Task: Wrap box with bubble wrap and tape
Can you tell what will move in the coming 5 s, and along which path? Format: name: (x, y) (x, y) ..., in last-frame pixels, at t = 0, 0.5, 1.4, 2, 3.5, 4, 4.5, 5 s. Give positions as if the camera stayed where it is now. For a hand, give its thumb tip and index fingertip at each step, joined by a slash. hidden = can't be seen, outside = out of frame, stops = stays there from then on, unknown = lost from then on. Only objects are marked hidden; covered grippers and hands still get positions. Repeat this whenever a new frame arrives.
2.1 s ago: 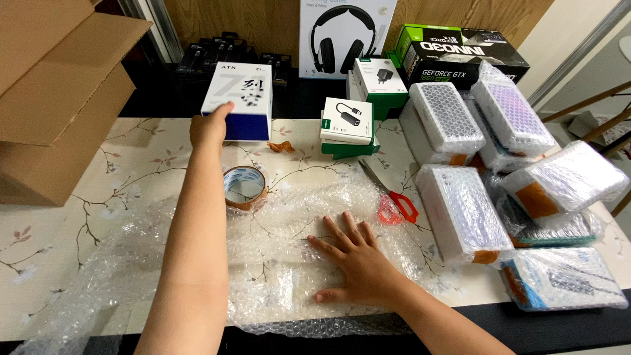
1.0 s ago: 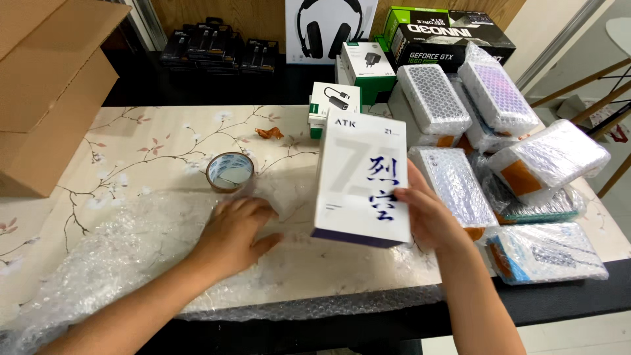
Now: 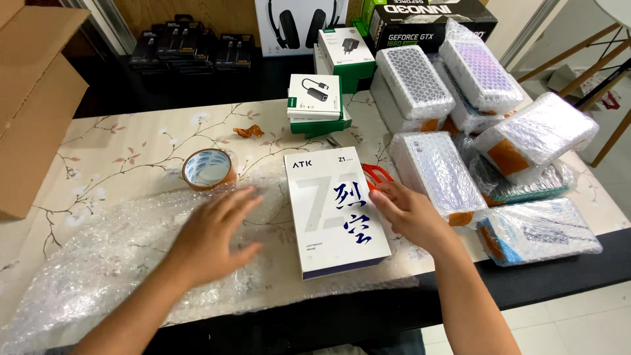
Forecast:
white ATK Z1 mouse box: (335, 210) (329, 209) (298, 220) (306, 231) (303, 234) (297, 239) (288, 229) (248, 219)
clear bubble wrap sheet: (232, 256) (232, 256) (205, 266) (203, 262) (171, 281) (164, 275) (134, 287) (134, 260)
left hand: (267, 250)/(263, 203) (312, 287)/(302, 218) (277, 290)/(268, 228) (299, 306)/(290, 239) (301, 306)/(280, 248) (294, 310)/(271, 253) (301, 319)/(274, 243) (178, 286)/(199, 260)
right hand: (369, 199)/(372, 191) (377, 186)/(363, 181) (368, 208)/(364, 191) (354, 211)/(351, 197) (347, 231)/(342, 193) (370, 215)/(370, 179) (306, 233)/(309, 175) (193, 303)/(177, 232)

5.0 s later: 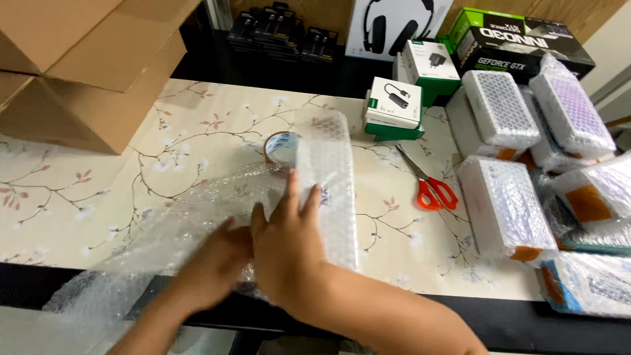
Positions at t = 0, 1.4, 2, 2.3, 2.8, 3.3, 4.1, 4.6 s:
white ATK Z1 mouse box: (323, 202) (365, 210) (378, 200) (388, 196) (390, 192) (391, 185) (391, 180) (396, 183)
clear bubble wrap sheet: (242, 212) (298, 235) (308, 230) (315, 222) (317, 217) (314, 206) (316, 210) (311, 210)
left hand: (258, 246)/(271, 229) (330, 199)/(329, 208) (312, 272)/(304, 204) (308, 249)/(312, 184) (297, 239)/(304, 190) (300, 272)/(301, 249) (289, 270)/(310, 249) (273, 275)/(289, 261)
right hand: (259, 266)/(258, 199) (322, 306)/(320, 245) (351, 255)/(348, 239) (347, 246)/(348, 226) (351, 246)/(349, 216) (378, 242)/(363, 211) (382, 240)/(360, 200) (394, 230)/(365, 225)

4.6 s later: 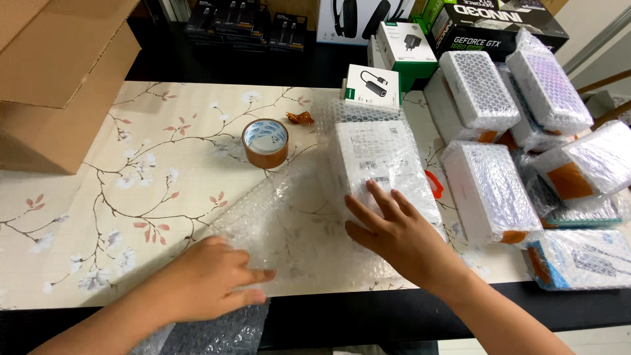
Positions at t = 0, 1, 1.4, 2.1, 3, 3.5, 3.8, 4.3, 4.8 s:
white ATK Z1 mouse box: (383, 179) (383, 181) (383, 181) (383, 181) (376, 182) (395, 162) (408, 101) (199, 78) (176, 103)
clear bubble wrap sheet: (296, 217) (325, 223) (323, 224) (315, 222) (316, 224) (315, 227) (320, 227) (302, 223) (302, 223)
left hand: (263, 291)/(279, 272) (298, 282)/(301, 218) (298, 267)/(297, 211) (284, 229)/(263, 178) (277, 231)/(263, 174) (278, 233)/(264, 181) (279, 230)/(265, 171) (225, 102)/(206, 89) (207, 129)/(115, 74)
right hand: (384, 228)/(354, 227) (454, 163)/(441, 151) (434, 183)/(432, 187) (397, 215)/(406, 174) (338, 256)/(389, 198) (424, 200)/(449, 175) (466, 161)/(414, 141) (307, 132)/(295, 120) (331, 150)/(328, 139)

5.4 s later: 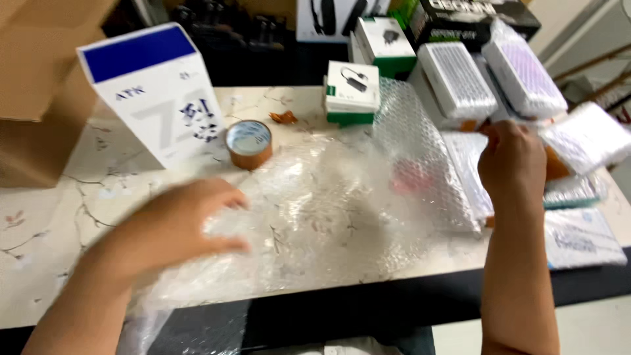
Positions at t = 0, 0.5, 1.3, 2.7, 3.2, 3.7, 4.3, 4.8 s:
clear bubble wrap sheet: (330, 207) (326, 201) (316, 198) (313, 204) (315, 212) (316, 220) stops
red-handled scissors: (407, 174) (407, 174) (398, 163) (382, 318) (347, 344) (323, 331) (319, 325) (322, 312)
left hand: (246, 242)/(241, 210) (271, 289)/(285, 223) (278, 290)/(296, 224) (275, 260)/(280, 268) (285, 273)/(284, 280) (303, 304)/(297, 308) (287, 292)/(298, 282) (283, 287)/(277, 293)
right hand: (496, 139)/(483, 132) (436, 172)/(422, 170) (408, 154)/(414, 129) (393, 323)/(372, 326) outside outside (320, 354)/outside (330, 325)/(315, 345)

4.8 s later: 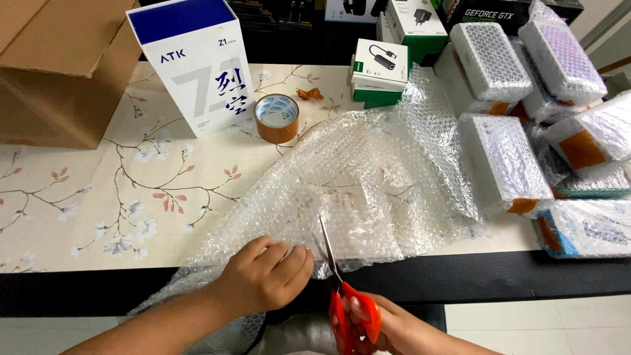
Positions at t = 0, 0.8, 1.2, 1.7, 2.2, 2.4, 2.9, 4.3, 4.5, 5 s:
clear bubble wrap sheet: (345, 194) (343, 195) (348, 193) (347, 192) (354, 193) (354, 192) (360, 192) (380, 194) (381, 193) (388, 191)
red-handled scissors: (342, 285) (340, 278) (331, 248) (323, 241) (322, 231) (319, 228) (322, 224) (326, 236) (333, 242) (336, 237)
left hand: (310, 251)/(304, 257) (302, 238)/(304, 236) (309, 259)/(312, 255) (306, 261)/(312, 256) (311, 279)/(313, 274) (312, 273)/(312, 269) (309, 285)/(314, 283) (315, 256)/(315, 251) (314, 263)/(313, 255) (315, 264)/(317, 264)
right hand: (349, 297)/(333, 316) (349, 290)/(335, 300) (336, 259)/(330, 288) (325, 258)/(329, 269) (330, 242)/(326, 265) (325, 239)/(326, 262) (323, 238)/(330, 254) (330, 249)/(332, 283) (335, 258)/(342, 280) (338, 248)/(334, 278)

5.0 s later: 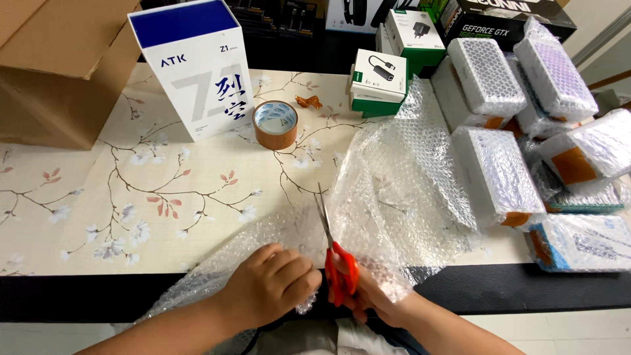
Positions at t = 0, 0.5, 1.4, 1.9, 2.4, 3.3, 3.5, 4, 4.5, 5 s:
white ATK Z1 mouse box: (194, 71) (194, 71) (194, 71) (194, 71) (194, 71) (281, 147) (330, 198) (338, 199) (345, 207) (344, 203)
clear bubble wrap sheet: (385, 202) (382, 196) (316, 216) (293, 216) (278, 213) (355, 216) (382, 215) (389, 224) (395, 217) (393, 225)
red-handled scissors: (332, 247) (331, 318) (501, 201) (420, 160) (416, 157) (428, 156) stops
clear bubble wrap offcut: (222, 271) (154, 249) (92, 220) stops
left hand: (311, 274)/(313, 274) (222, 239)/(206, 216) (259, 251)/(254, 221) (251, 247)/(246, 208) (221, 145)/(162, 106) (254, 147)/(253, 124) (310, 175)/(321, 175) (324, 172)/(303, 205) (313, 189)/(305, 168) (307, 177)/(288, 152)
right hand: (334, 257)/(329, 287) (349, 334)/(346, 335) (501, 228)/(509, 221) (434, 163)/(430, 157) (412, 158)/(414, 152) (436, 231)/(444, 219) (457, 247)/(455, 250) (488, 244)/(468, 238) (509, 234)/(498, 217) (501, 273)/(497, 264)

